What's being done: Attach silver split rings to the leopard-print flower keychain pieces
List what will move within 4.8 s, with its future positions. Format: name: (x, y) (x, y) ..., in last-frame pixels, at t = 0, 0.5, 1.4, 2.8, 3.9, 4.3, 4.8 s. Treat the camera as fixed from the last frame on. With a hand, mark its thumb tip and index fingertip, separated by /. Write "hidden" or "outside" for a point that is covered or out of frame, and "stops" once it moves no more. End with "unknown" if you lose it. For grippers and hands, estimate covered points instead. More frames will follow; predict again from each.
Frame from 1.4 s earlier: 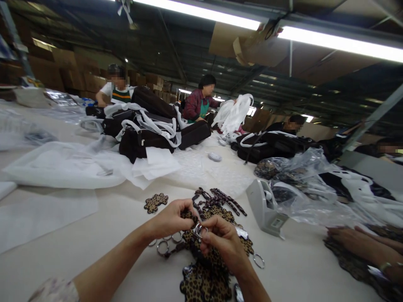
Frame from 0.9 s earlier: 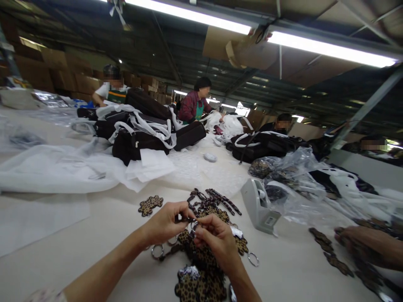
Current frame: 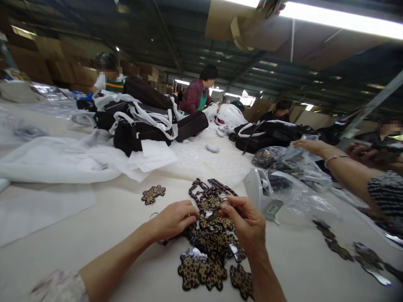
silver split ring: (224, 204) (219, 206) (202, 215) hidden hidden hidden hidden
leopard-print flower piece: (217, 225) (216, 226) (202, 235) (304, 242) stops
leopard-print knotted cord: (176, 235) (177, 232) (180, 229) (284, 229) stops
silver split ring: (253, 245) (253, 245) (253, 245) (253, 245) (222, 226) (191, 206) (195, 210)
left hand: (194, 216)/(197, 224) (194, 213)/(194, 211) (195, 220)/(199, 209) (181, 192)/(186, 190) (192, 213)/(196, 215) (196, 208)/(192, 213) (199, 210)/(193, 216)
right hand: (224, 206)/(227, 201) (218, 211)/(220, 208) (204, 216)/(206, 217) (252, 226)/(247, 220) (222, 223)/(229, 228) (196, 208)/(200, 207) (199, 219)/(198, 211)

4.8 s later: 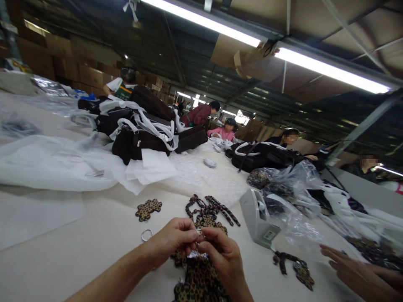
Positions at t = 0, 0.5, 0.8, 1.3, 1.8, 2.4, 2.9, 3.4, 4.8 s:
silver split ring: (199, 235) (204, 234) (200, 234) (197, 232) (198, 238) (214, 231) (224, 232) (223, 231) (206, 236)
leopard-print flower piece: hidden hidden hidden hidden hidden (179, 252) (182, 249) (184, 246) (193, 238)
left hand: (202, 234)/(194, 240) (203, 230)/(198, 237) (203, 235)/(196, 239) (199, 231)/(196, 240) (200, 232)/(192, 239) (180, 208)/(181, 218) (202, 240)/(212, 240) (186, 243)/(200, 239) (192, 238)/(196, 222)
right hand: (199, 243)/(199, 233) (204, 232)/(204, 230) (201, 236)/(200, 234) (195, 240)/(193, 234) (198, 241)/(201, 227) (214, 238)/(215, 230) (222, 235)/(222, 228) (223, 236)/(223, 230) (207, 240)/(206, 237)

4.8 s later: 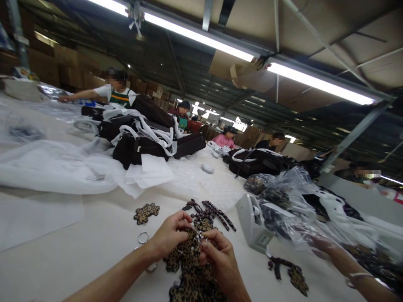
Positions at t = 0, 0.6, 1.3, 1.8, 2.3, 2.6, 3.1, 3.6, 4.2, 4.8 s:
silver split ring: (201, 237) (197, 245) (191, 247) (190, 243) (196, 235) (212, 228) (214, 229) (203, 237) (198, 243) (191, 252)
leopard-print flower piece: (188, 238) (186, 235) (183, 241) (185, 246) (191, 239) (206, 244) (210, 242) (203, 253) (198, 261) (193, 274)
leopard-print knotted cord: (191, 206) (191, 206) (191, 206) (191, 206) (191, 206) (191, 206) (189, 218) (179, 246) (180, 242) (178, 256)
left hand: (188, 240)/(192, 224) (187, 243)/(198, 236) (182, 239)/(195, 242) (183, 242)/(193, 240) (188, 244)/(205, 230) (184, 222)/(193, 213) (182, 224)/(184, 225) (194, 228)/(198, 230) (195, 233)/(197, 242) (197, 260)/(185, 260)
right hand: (202, 241)/(201, 239) (197, 247)/(199, 245) (191, 246)/(193, 247) (188, 243)/(193, 245) (197, 234)/(198, 234) (212, 233)/(213, 228) (215, 234)/(215, 230) (204, 240)/(203, 242) (198, 243)/(200, 244) (195, 247)/(194, 250)

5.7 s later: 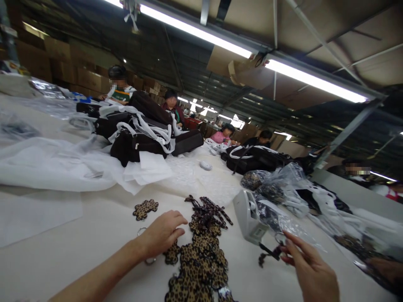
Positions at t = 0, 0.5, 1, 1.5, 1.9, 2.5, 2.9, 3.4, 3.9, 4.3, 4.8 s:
silver split ring: (281, 242) (267, 263) stops
leopard-print flower piece: (248, 274) (274, 278) stops
leopard-print knotted cord: (269, 253) (278, 255) stops
silver split ring: hidden hidden hidden hidden (159, 237) (158, 225) (168, 226) (170, 222) (171, 221) (174, 224) (174, 228)
pile of leopard-print flower pieces: (200, 264) (202, 251) (172, 246) (163, 260) stops
bunch of leopard-print cords: (208, 211) (204, 209) (184, 203) stops
left hand: (181, 230)/(188, 229) outside (177, 257)/(170, 269) (143, 190)/(147, 196) (141, 223)/(146, 224) (156, 221)/(162, 222) (170, 220)/(167, 219) (171, 219)/(169, 220) (171, 219)/(173, 215) (175, 222)/(173, 224) (175, 221)/(172, 231)
right hand: (279, 239)/(280, 233) (210, 215)/(215, 207) (205, 273)/(212, 243) (195, 220)/(193, 226) (163, 239)/(158, 242) (157, 223)/(162, 223) (170, 228)/(175, 221) (174, 224)/(177, 223) (177, 222)/(178, 216) (176, 222)/(178, 224) (171, 239)/(173, 225)

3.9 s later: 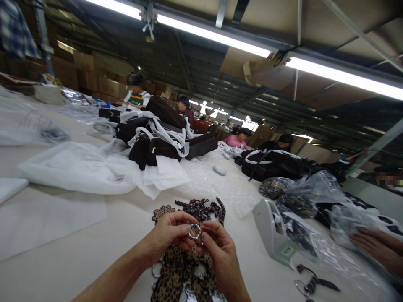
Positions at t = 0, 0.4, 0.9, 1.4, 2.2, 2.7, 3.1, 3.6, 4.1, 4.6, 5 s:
silver split ring: (195, 232) (199, 235) (199, 240) (200, 239) (199, 237) (208, 236) (222, 235) (215, 236) (200, 245) stops
leopard-print flower piece: hidden hidden hidden hidden hidden hidden (182, 237) (189, 233) stops
left hand: (196, 229)/(195, 224) (201, 233)/(198, 235) (201, 233)/(197, 243) (203, 242)/(197, 244) (203, 232)/(194, 239) (193, 217)/(190, 226) (182, 228)/(181, 231) (186, 237)/(183, 228) (185, 239)/(183, 228) (185, 244)/(186, 235) (187, 243)/(185, 234)
right hand: (201, 233)/(201, 226) (200, 233)/(201, 234) (196, 251)/(197, 235) (198, 252)/(200, 234) (200, 245)/(200, 237) (209, 238)/(206, 237) (222, 235)/(221, 233) (218, 236)/(216, 236) (205, 241)/(203, 243) (209, 240)/(206, 244) (207, 239)/(205, 243)

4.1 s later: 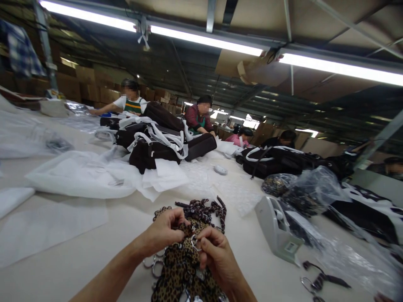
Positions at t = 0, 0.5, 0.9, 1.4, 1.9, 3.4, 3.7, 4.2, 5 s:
silver split ring: (196, 242) (200, 243) (199, 242) (202, 234) (215, 233) (203, 241) (200, 245) (202, 238) (306, 292)
leopard-print flower piece: (186, 231) (185, 233) (185, 232) (189, 236) (207, 239) (202, 254) (200, 260) (199, 255) outside
leopard-print knotted cord: hidden hidden hidden (195, 209) (192, 211) (192, 232) (190, 239) (191, 240) (277, 259)
left hand: (181, 237)/(179, 227) (182, 243)/(182, 234) (183, 242)/(181, 232) (182, 244)/(182, 234) (188, 216)/(190, 214) (199, 231)/(201, 230) (195, 238)/(201, 245) (197, 239)/(205, 242) (174, 210)/(179, 214)
right hand: (200, 238)/(200, 241) (204, 237)/(203, 242) (202, 236)/(202, 241) (208, 230)/(208, 235) (220, 231)/(218, 233) (207, 235)/(207, 242) (203, 239)/(204, 245) (203, 231)/(203, 237) (224, 245)/(221, 247)

